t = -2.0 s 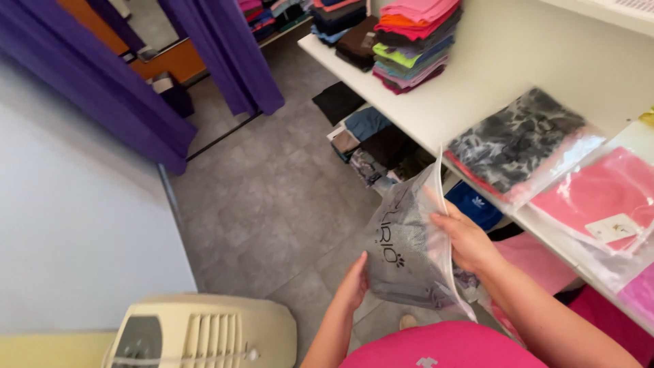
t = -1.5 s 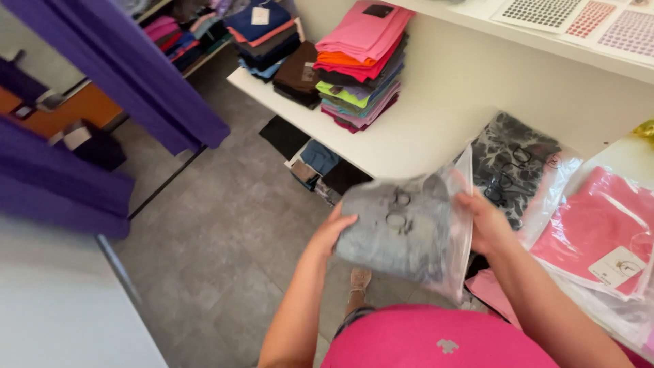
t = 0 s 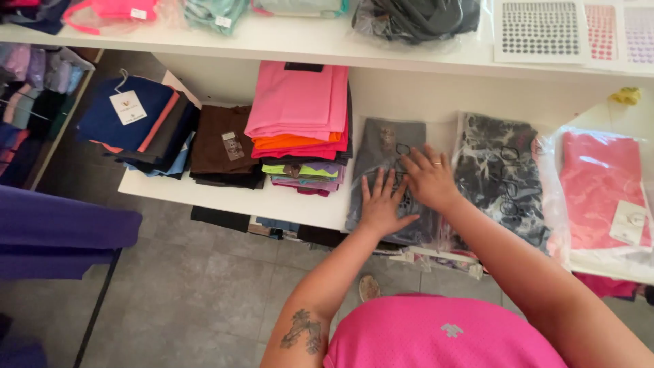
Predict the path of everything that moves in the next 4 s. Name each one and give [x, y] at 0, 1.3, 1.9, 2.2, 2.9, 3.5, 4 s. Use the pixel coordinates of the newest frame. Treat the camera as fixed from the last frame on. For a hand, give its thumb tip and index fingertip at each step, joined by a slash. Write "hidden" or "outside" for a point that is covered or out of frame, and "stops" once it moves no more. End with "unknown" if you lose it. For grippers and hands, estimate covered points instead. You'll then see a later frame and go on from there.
bagged gray garment: [396, 182] [391, 181] [387, 199] stops
left hand: [419, 217]/[406, 179] [384, 235]/[386, 229] outside outside outside outside outside
right hand: [405, 178]/[401, 155] [397, 202]/[390, 169] [439, 306]/[421, 300] outside outside outside outside

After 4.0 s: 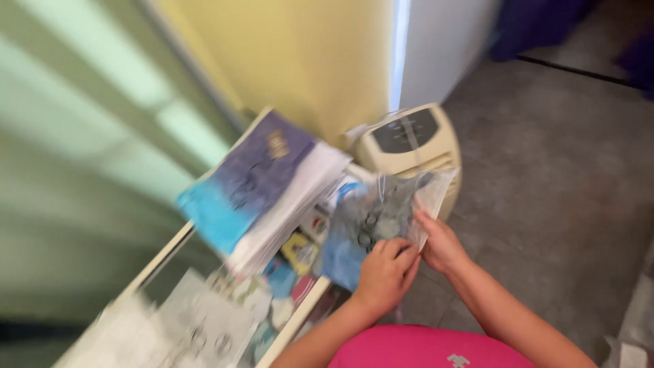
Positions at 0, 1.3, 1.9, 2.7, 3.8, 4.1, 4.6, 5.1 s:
bagged gray and blue garment: [378, 225] outside outside outside outside outside outside outside
left hand: [418, 259]/[418, 251] outside outside outside outside outside outside [580, 297]/[560, 281]
right hand: [420, 207]/[410, 205] outside outside outside outside outside outside outside

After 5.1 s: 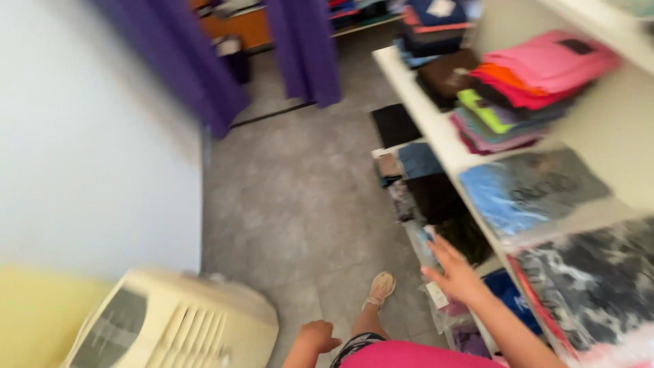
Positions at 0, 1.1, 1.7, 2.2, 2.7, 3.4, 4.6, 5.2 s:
bagged purple and turquoise garment: hidden outside outside outside outside [471, 308] [532, 193] [528, 182]
left hand: [342, 341]/[329, 333] outside outside outside outside [428, 308]/[437, 283] [532, 158]/[547, 143] [536, 204]/[539, 177]
right hand: [423, 270]/[428, 241] outside outside outside outside [559, 337]/[538, 304] [608, 221]/[642, 214] [537, 165]/[559, 156]

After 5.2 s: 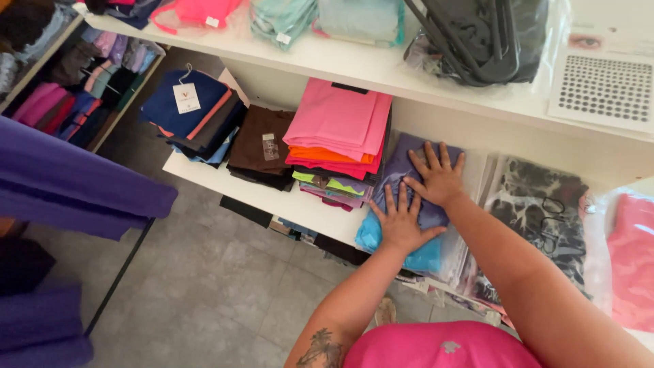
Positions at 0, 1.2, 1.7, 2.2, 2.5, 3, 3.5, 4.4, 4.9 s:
bagged purple and turquoise garment: [414, 202] [413, 202] [397, 195] stops
left hand: [445, 230]/[418, 193] [430, 267]/[418, 233] outside outside outside outside unknown
right hand: [404, 179]/[410, 153] [418, 191]/[439, 164] outside/[445, 359] outside outside outside outside outside outside

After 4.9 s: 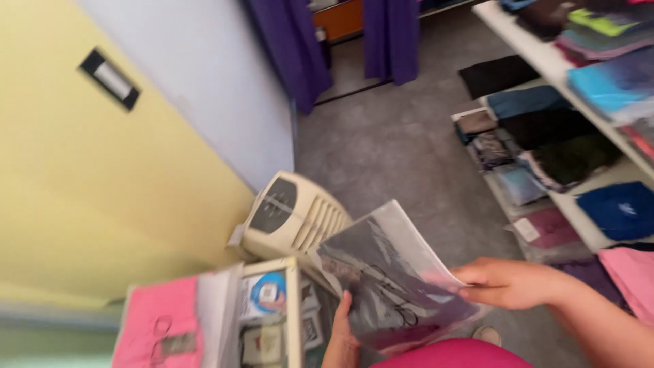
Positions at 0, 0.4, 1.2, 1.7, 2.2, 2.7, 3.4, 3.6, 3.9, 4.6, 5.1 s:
bagged charcoal and white garment: [393, 284] [504, 204] [638, 159] outside [650, 76] outside outside outside hidden hidden hidden
left hand: [349, 292]/[372, 287] [454, 219]/[455, 210] [568, 197]/[557, 196] [560, 118]/[560, 115] [589, 91]/[577, 101] [619, 91]/[597, 78] [475, 202]/[463, 200] [469, 231]/[454, 228] [430, 304]/[415, 308] outside unknown
right hand: [459, 294]/[426, 279] [583, 230]/[585, 221] outside outside outside outside [587, 149]/[589, 165] [565, 175]/[575, 189] [518, 223]/[510, 235] [412, 296]/[412, 304] outside

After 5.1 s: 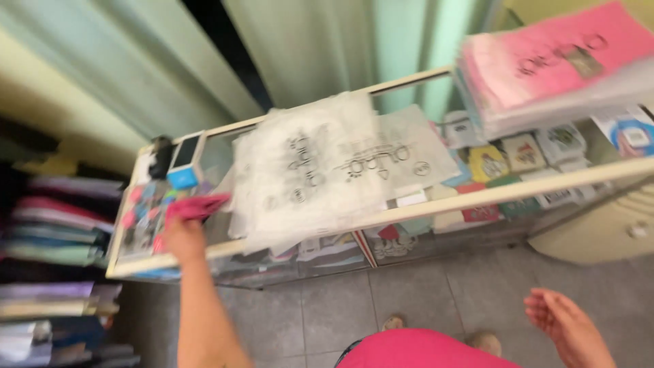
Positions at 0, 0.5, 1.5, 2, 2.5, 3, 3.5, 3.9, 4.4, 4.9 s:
bagged pink garment: [557, 59] [557, 59] [557, 59] [557, 59] [557, 59] [546, 55] [554, 57] outside [560, 62] [540, 61]
dark pink cloth: [196, 208] [561, 117] [536, 22] [641, 8] [576, 30] outside outside outside outside [622, 18]
left hand: [190, 219]/[184, 215] [499, 150]/[507, 146] [490, 83]/[476, 72] [495, 74]/[480, 59] [497, 81]/[484, 63] [474, 56]/[455, 50] [501, 35]/[480, 31] outside [500, 117]/[501, 86] [494, 118]/[498, 88]
right hand: [547, 297]/[534, 292] [519, 176]/[568, 134] [499, 67]/[503, 49] [635, 18]/[641, 15] [559, 81]/[552, 62] outside outside outside [547, 87]/[556, 60] [597, 62]/[595, 44]

